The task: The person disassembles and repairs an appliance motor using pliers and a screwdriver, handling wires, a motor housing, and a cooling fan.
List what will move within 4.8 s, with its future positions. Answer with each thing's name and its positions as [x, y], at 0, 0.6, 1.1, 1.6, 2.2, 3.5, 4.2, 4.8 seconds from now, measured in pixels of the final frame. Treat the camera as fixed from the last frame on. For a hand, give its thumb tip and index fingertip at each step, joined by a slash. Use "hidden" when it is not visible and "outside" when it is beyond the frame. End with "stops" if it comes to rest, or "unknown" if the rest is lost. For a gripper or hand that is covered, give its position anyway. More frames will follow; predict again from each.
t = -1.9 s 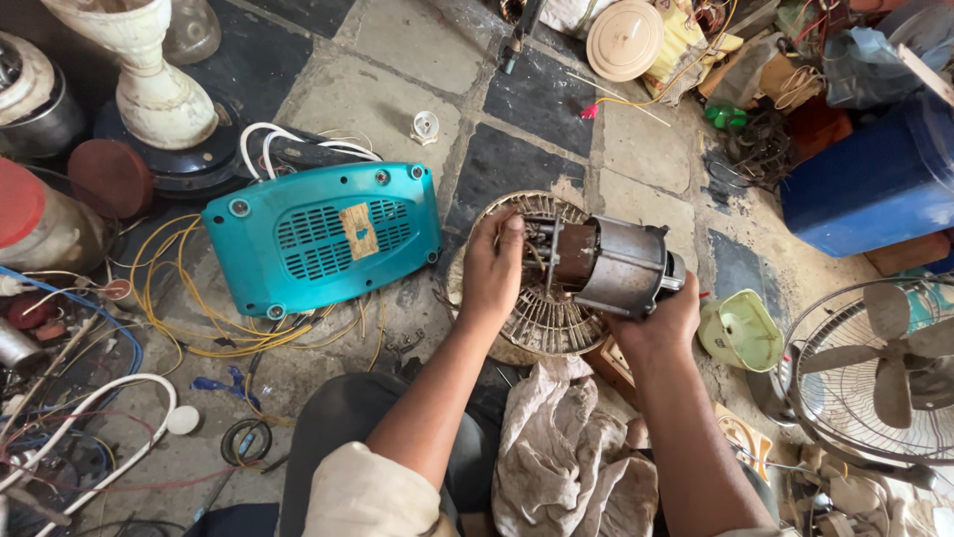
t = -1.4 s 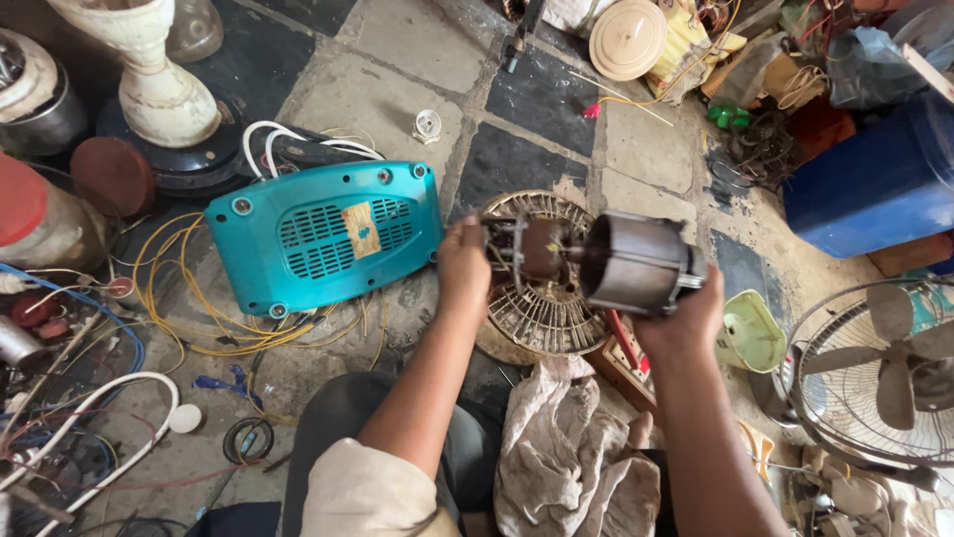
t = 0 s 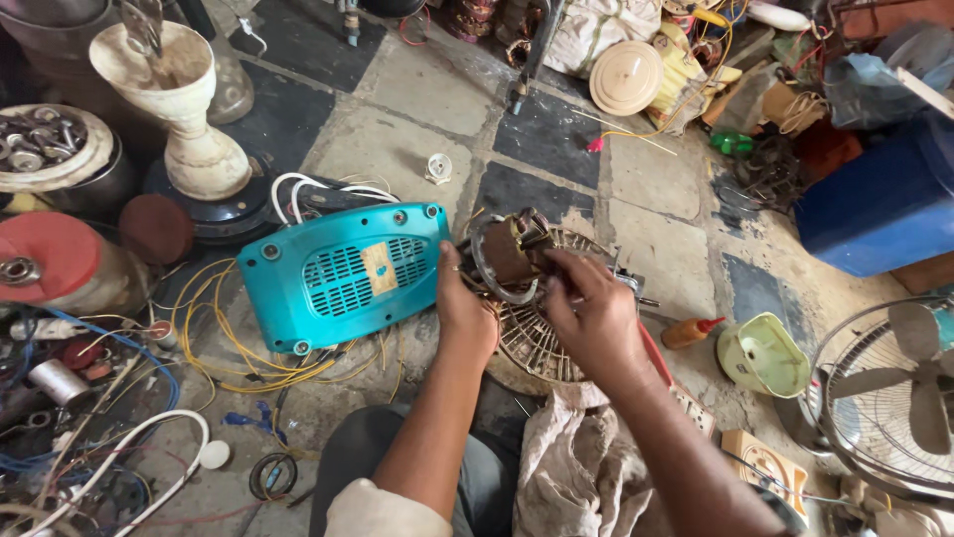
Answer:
motor stator with copper windings and end bracket: [504, 255] [524, 263] [502, 271] [503, 278] [519, 285] [481, 264] [521, 273] [528, 273]
silver motor housing with rotor: [608, 276] [608, 276] [595, 287] [593, 292] [594, 286] [586, 292] [609, 284] [609, 284]
left hand: [439, 247]/[470, 235] [459, 244]/[492, 237] [443, 240]/[487, 232] [424, 232]/[460, 222] [460, 235]/[488, 227] [418, 234]/[462, 220] [458, 238]/[488, 234] [461, 243]/[508, 240]
right hand: [549, 280]/[550, 249] [935, 279]/[946, 264] [655, 298]/[645, 294] [626, 308]/[627, 300] [620, 269]/[608, 257] [612, 316]/[629, 285] [536, 306]/[553, 259] [527, 303]/[552, 262]

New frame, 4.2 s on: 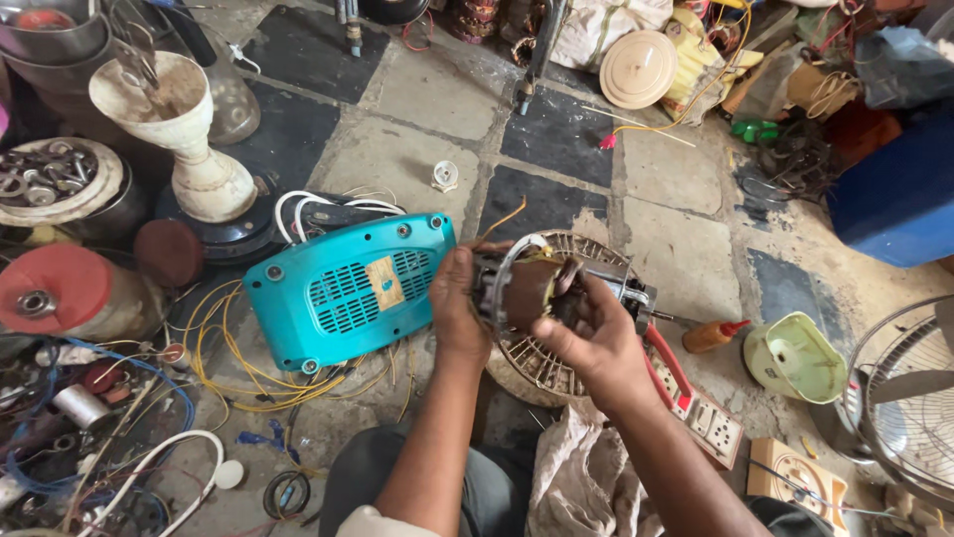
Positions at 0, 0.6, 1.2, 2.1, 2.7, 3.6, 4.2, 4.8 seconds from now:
motor stator with copper windings and end bracket: [525, 288] [534, 286] [483, 270] [454, 262] [467, 263] [466, 261] [459, 259] [472, 263]
silver motor housing with rotor: [614, 291] [614, 291] [605, 314] [598, 299] stops
small oil bottle with red nozzle: [710, 336] [710, 336] [710, 336] [720, 326] [566, 223] [554, 231] [716, 336] [713, 334]
left hand: [457, 254]/[489, 248] [464, 257]/[514, 250] [414, 260]/[453, 230] [381, 257]/[439, 223] [394, 260]/[442, 226] [391, 257]/[438, 226] [387, 255]/[436, 224] [402, 258]/[444, 229]
right hand: [540, 324]/[560, 270] [532, 320]/[559, 274] [654, 321]/[653, 312] [694, 323]/[727, 323] [577, 222]/[555, 205] [570, 232]/[545, 218] [683, 337]/[708, 330] [637, 337]/[667, 285]

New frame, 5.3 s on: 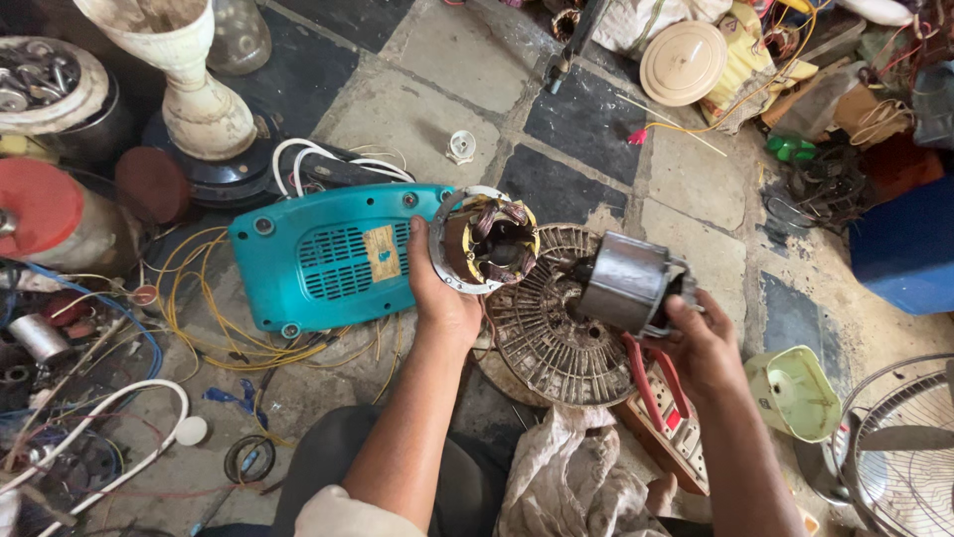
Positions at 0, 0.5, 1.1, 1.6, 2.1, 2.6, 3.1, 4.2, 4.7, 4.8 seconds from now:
motor stator with copper windings and end bracket: [484, 240] [484, 243] [503, 257] [495, 257] [504, 262] [497, 264] [507, 265] [505, 263] [508, 263] [513, 264]
silver motor housing with rotor: [634, 283] [716, 286] [565, 276] [544, 275] [551, 280] [544, 285] [557, 293] [549, 294] [551, 301] [557, 303]
left hand: [409, 222]/[461, 199] [417, 228]/[464, 199] [467, 231]/[496, 229] [463, 233]/[488, 227] [473, 235]/[495, 231] [472, 237]/[496, 228] [484, 239]/[502, 233] [472, 236]/[503, 231] [477, 243]/[502, 235] [484, 244]/[506, 235]
right hand: [675, 301]/[683, 288] [788, 317]/[777, 265] [614, 320]/[663, 259] [584, 330]/[628, 252] [586, 336]/[631, 255] [603, 347]/[604, 282] [605, 364]/[639, 277] [582, 348]/[626, 279] [581, 355]/[630, 281] [589, 358]/[633, 285]

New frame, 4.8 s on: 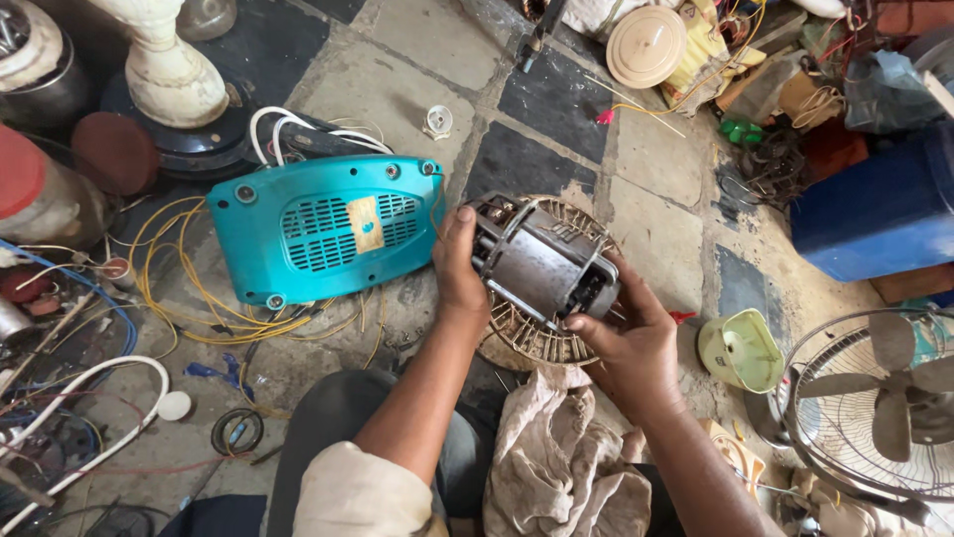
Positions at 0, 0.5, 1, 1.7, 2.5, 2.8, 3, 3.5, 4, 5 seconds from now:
motor stator with copper windings and end bracket: [493, 234] [497, 230] [497, 232] [494, 230] [511, 250] [520, 238] [506, 247] [502, 246] [492, 242] [473, 237]
silver motor housing with rotor: [543, 265] [556, 268] [551, 264] [539, 267] [563, 280] [571, 282] [549, 285] [541, 283] [529, 275] [517, 265]
left hand: [465, 213]/[486, 205] [463, 212]/[484, 198] [461, 208]/[497, 200] [463, 207]/[501, 209] [489, 216]/[504, 210] [493, 216]/[509, 200] [479, 219]/[497, 218] [478, 222]/[498, 219] [471, 219]/[498, 223] [450, 214]/[473, 215]
right hand: [568, 323]/[609, 253] [580, 327]/[621, 270] [559, 345]/[602, 285] [572, 340]/[568, 313] [581, 328]/[625, 259] [597, 320]/[613, 258] [556, 344]/[590, 264] [532, 354]/[557, 278] [525, 343]/[556, 244] [521, 335]/[536, 240]

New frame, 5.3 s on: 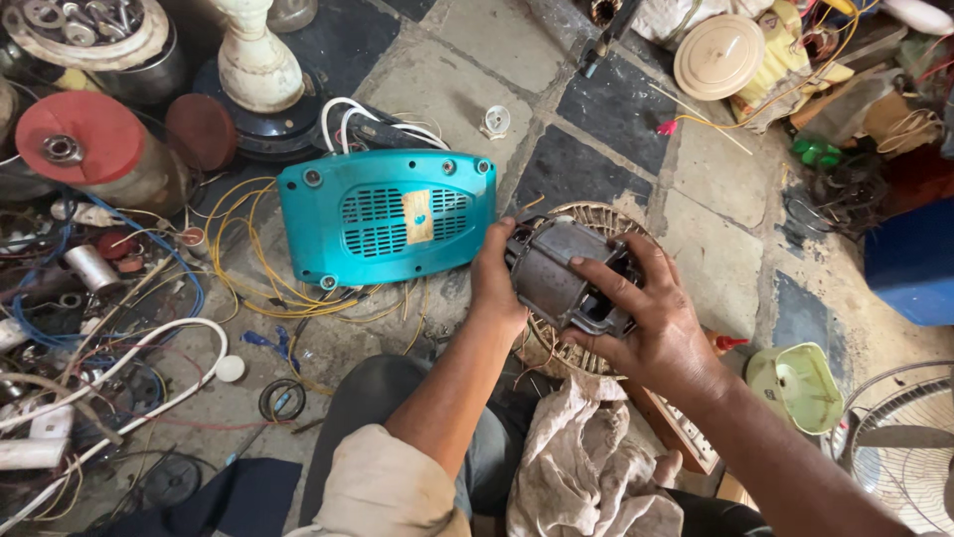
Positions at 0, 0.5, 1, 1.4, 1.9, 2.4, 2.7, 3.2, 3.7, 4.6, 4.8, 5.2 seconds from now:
motor stator with copper windings and end bracket: [525, 243] [527, 244] [519, 241] [533, 246] [544, 244] [545, 246] [545, 246] [545, 249] [535, 245] [538, 247] [518, 247] [507, 243]
silver motor housing with rotor: [568, 273] [577, 270] [572, 266] [580, 285] [589, 289] [586, 292] [586, 290] [587, 294] [578, 289] [580, 289] [567, 273] [562, 257]
red-handled pliers: hidden [654, 325] [672, 339] [658, 327] [730, 342] [730, 337] [724, 338] [752, 336] [705, 351] [693, 351] [762, 336] [739, 346]
left hand: [503, 220]/[523, 223] [500, 224]/[518, 224] [498, 216]/[527, 212] [512, 219]/[523, 225] [529, 220]/[546, 220] [526, 221]/[549, 226] [525, 222]/[548, 227] [530, 221]/[551, 228] [521, 221]/[543, 226] [520, 224]/[542, 227] [501, 220]/[531, 222] [489, 216]/[525, 210]
right hand: [569, 342]/[579, 263] [591, 341]/[655, 227] [689, 376]/[713, 351] [653, 373]/[676, 331] [715, 352]/[693, 320] [722, 345]/[725, 272] [722, 347]/[716, 271] [723, 355]/[722, 288] [705, 365]/[693, 277] [684, 354]/[690, 270] [728, 348]/[731, 291] [678, 347]/[684, 337]

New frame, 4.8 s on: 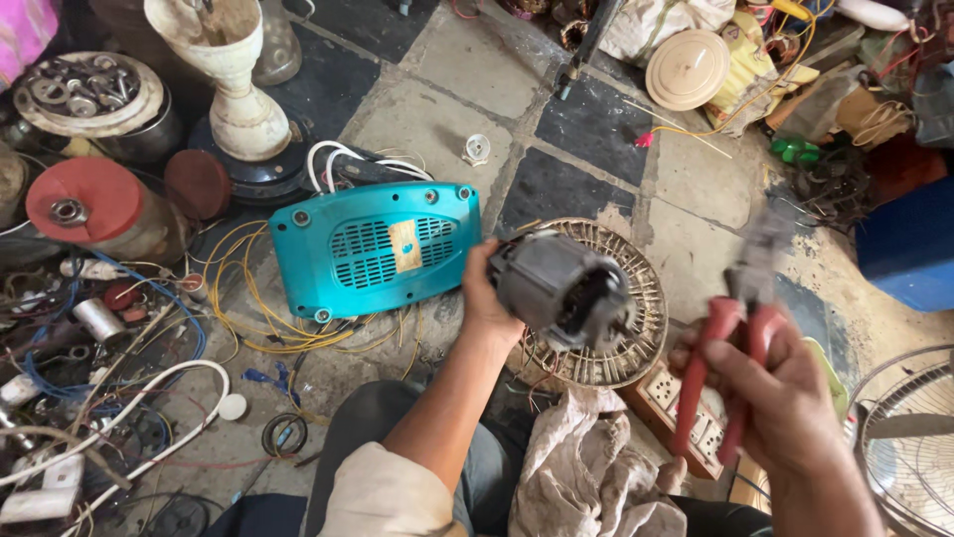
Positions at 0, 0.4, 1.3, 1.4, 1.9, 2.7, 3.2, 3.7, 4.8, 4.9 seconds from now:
motor stator with copper windings and end bracket: [507, 264] [495, 261] [483, 256] [485, 256] [497, 252] [554, 263] [613, 335] [536, 298] [701, 270] [689, 274]
silver motor housing with rotor: [556, 285] [550, 270] [536, 257] [540, 256] [553, 259] [600, 285] [653, 352] [595, 335] [685, 316] [674, 314]
red-handled pliers: [741, 331] [725, 343] [682, 344] [685, 351] [654, 368] [586, 476] stops
left hand: [488, 240]/[518, 239] [476, 237]/[511, 228] [462, 240]/[497, 224] [463, 239]/[494, 224] [469, 235]/[486, 224] [579, 279]/[539, 228] [672, 385]/[642, 320] [564, 309]/[535, 254] [699, 292]/[715, 233] [644, 256]/[637, 224]
right hand: [711, 346]/[713, 290] [668, 348]/[674, 338] [631, 355]/[659, 351] [628, 355]/[655, 349] [612, 388]/[631, 371] [631, 366]/[612, 345] [648, 319]/[602, 303] [622, 350]/[600, 341] [694, 398]/[687, 390] [681, 399]/[678, 389]

